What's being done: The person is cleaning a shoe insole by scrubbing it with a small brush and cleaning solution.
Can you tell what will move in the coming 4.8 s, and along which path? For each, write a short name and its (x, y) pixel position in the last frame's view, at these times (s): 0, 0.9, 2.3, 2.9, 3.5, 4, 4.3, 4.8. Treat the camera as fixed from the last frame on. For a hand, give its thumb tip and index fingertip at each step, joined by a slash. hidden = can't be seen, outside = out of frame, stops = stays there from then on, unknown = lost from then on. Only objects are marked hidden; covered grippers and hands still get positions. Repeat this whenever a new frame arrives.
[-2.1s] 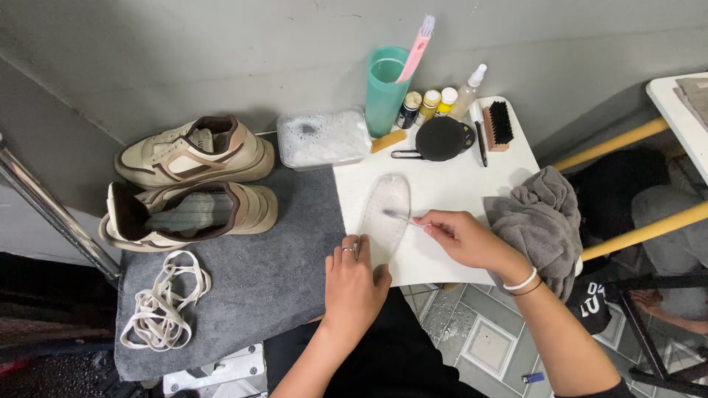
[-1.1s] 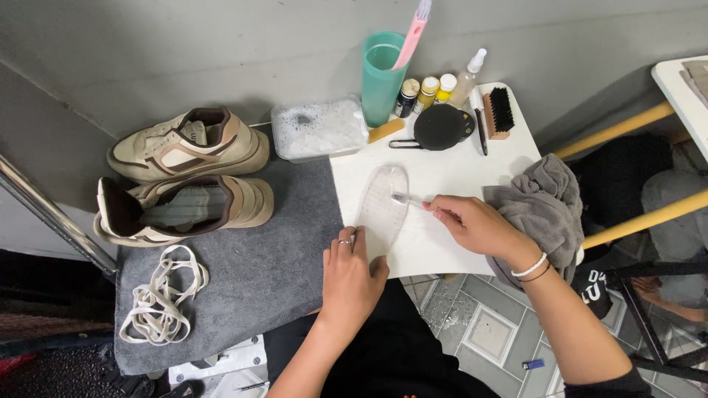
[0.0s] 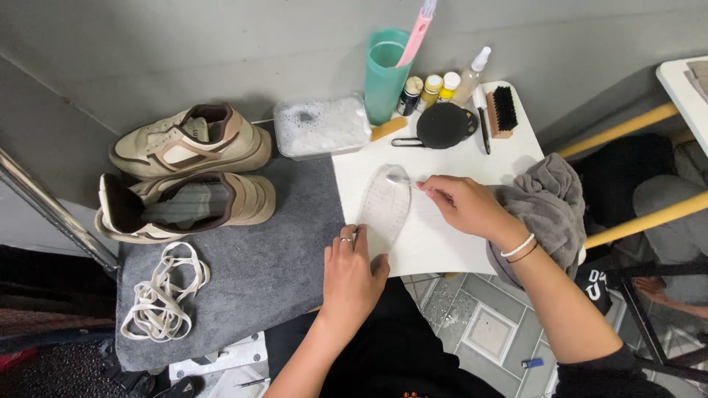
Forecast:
small white toothbrush with dark bristles: (418, 185) (366, 149) (422, 178) (414, 180) stops
right hand: (431, 195)/(423, 197) (381, 168)/(368, 152) (434, 188)/(422, 177) (423, 191)/(410, 180) stops

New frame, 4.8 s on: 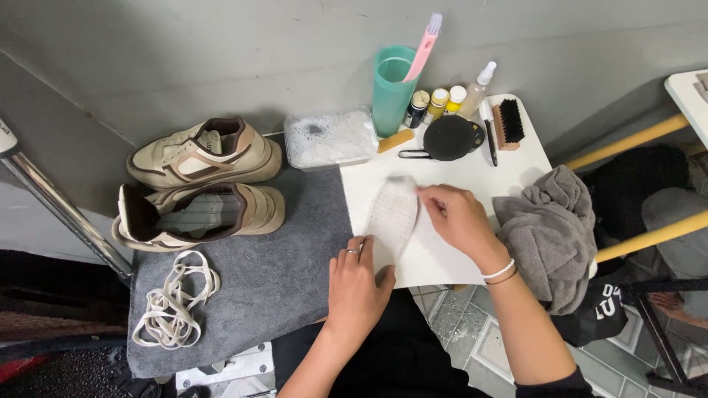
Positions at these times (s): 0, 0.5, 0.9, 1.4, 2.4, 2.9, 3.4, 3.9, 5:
small white toothbrush with dark bristles: (417, 189) (418, 187) (414, 190) (418, 186) (420, 199) (417, 212) (419, 222) (428, 230) (431, 247)
right hand: (427, 201)/(417, 197) (428, 199)/(420, 203) (420, 202)/(414, 201) (428, 196)/(416, 193) (433, 207)/(421, 203) (427, 220)/(418, 222) (428, 231)/(430, 241) (438, 242)/(430, 244) (443, 259)/(426, 260)

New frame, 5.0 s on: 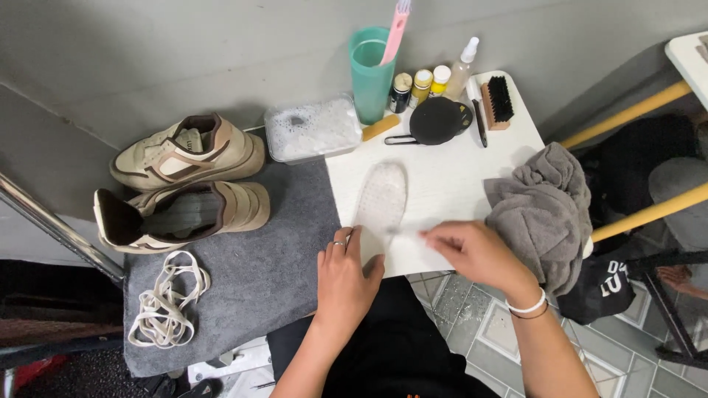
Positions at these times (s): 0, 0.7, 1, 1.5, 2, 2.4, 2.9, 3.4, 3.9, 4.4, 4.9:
small white toothbrush with dark bristles: (418, 234) (415, 238) (423, 219) (424, 216) (421, 223) (423, 205) (418, 210) (336, 124) (316, 119) (400, 196) (411, 178)
right hand: (431, 246)/(414, 247) (432, 250)/(414, 247) (434, 231)/(423, 232) (434, 230)/(422, 230) (434, 238)/(420, 238) (435, 219)/(425, 220) (436, 223)/(424, 225) (345, 127)/(356, 140) (322, 121)/(323, 131) (411, 205)/(401, 204) (422, 188)/(410, 181)

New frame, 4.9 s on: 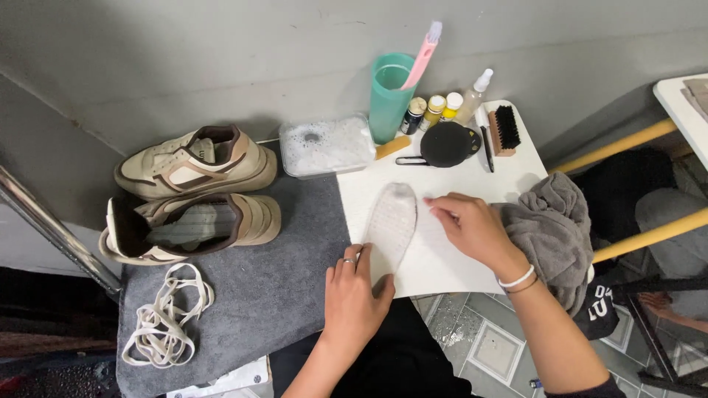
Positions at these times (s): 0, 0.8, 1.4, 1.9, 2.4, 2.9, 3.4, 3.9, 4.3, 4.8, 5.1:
small white toothbrush with dark bristles: (425, 200) (419, 197) (416, 197) (422, 192) (429, 194) (419, 195) (418, 202) (433, 201) (429, 206) (434, 208) (437, 215)
right hand: (436, 211)/(424, 203) (427, 209)/(417, 207) (422, 209)/(414, 207) (434, 203)/(424, 197) (437, 206)/(428, 206) (427, 206)/(420, 207) (427, 213)/(418, 212) (444, 211)/(437, 214) (442, 213)/(438, 220) (446, 217)/(449, 227) (450, 226)/(442, 227)

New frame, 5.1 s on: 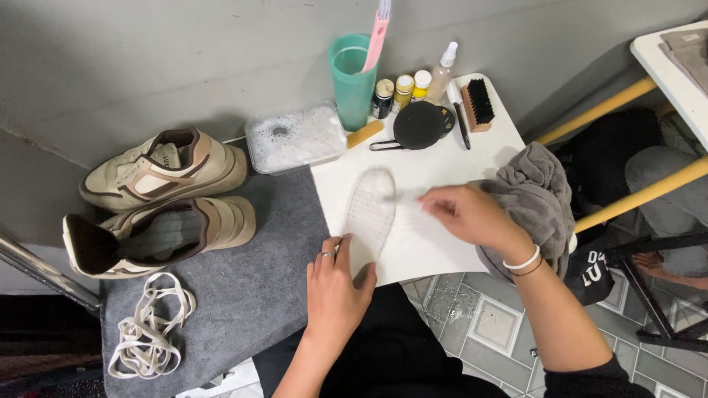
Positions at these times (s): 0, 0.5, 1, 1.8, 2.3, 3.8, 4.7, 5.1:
small white toothbrush with dark bristles: (415, 199) (415, 225) (412, 233) (405, 237) (409, 221) (411, 208) (396, 189) (399, 183)
right hand: (428, 209)/(421, 210) (427, 235)/(418, 239) (424, 246)/(420, 252) (416, 245)/(408, 249) (419, 232)/(417, 242) (418, 219)/(408, 216) (403, 199)/(393, 203) (409, 192)/(399, 195)

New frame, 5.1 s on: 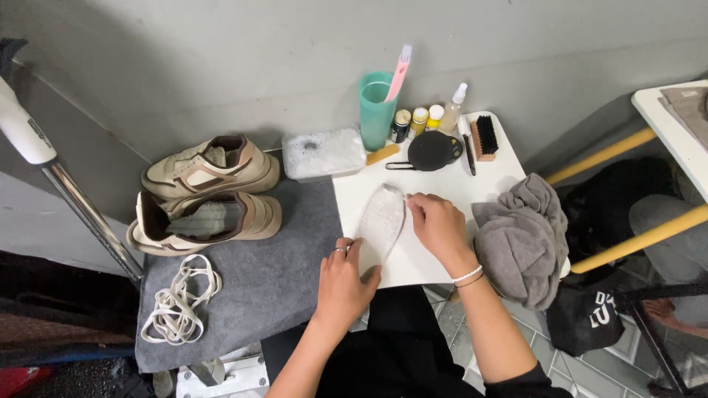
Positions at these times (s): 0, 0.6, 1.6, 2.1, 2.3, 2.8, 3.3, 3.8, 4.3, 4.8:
right hand: (415, 205)/(406, 207) (403, 214)/(396, 210) (413, 208)/(404, 206) (412, 206)/(404, 204) (412, 207)/(404, 203) (416, 210)/(410, 202) (408, 213)/(401, 208) (411, 209)/(406, 203) (405, 212)/(400, 208) (410, 209)/(405, 207)

